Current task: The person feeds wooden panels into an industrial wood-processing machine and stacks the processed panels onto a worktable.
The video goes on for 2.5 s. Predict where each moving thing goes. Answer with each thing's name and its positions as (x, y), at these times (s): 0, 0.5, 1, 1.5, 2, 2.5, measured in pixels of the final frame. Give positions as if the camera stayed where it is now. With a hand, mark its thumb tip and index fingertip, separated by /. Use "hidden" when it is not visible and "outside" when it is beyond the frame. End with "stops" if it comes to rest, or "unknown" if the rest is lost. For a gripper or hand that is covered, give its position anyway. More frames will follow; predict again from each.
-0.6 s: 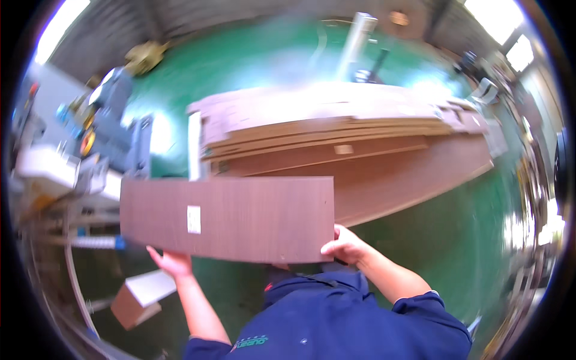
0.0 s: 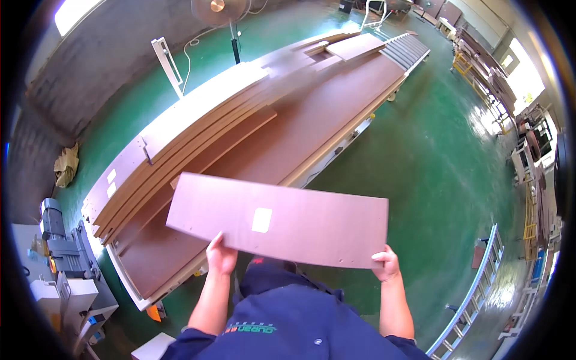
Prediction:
brown wooden panel with white label: (277, 221) (387, 124) (394, 68) (368, 48) (355, 51) (354, 52)
left hand: (220, 234)/(227, 225) (357, 127)/(361, 128) (379, 71)/(382, 71) (368, 52)/(367, 53) (359, 57)/(362, 65) (343, 64)/(345, 73)
right hand: (376, 257)/(369, 241) (469, 166)/(459, 158) (445, 86)/(444, 83) (398, 46)/(396, 45) (382, 48)/(383, 51) (376, 46)/(379, 45)

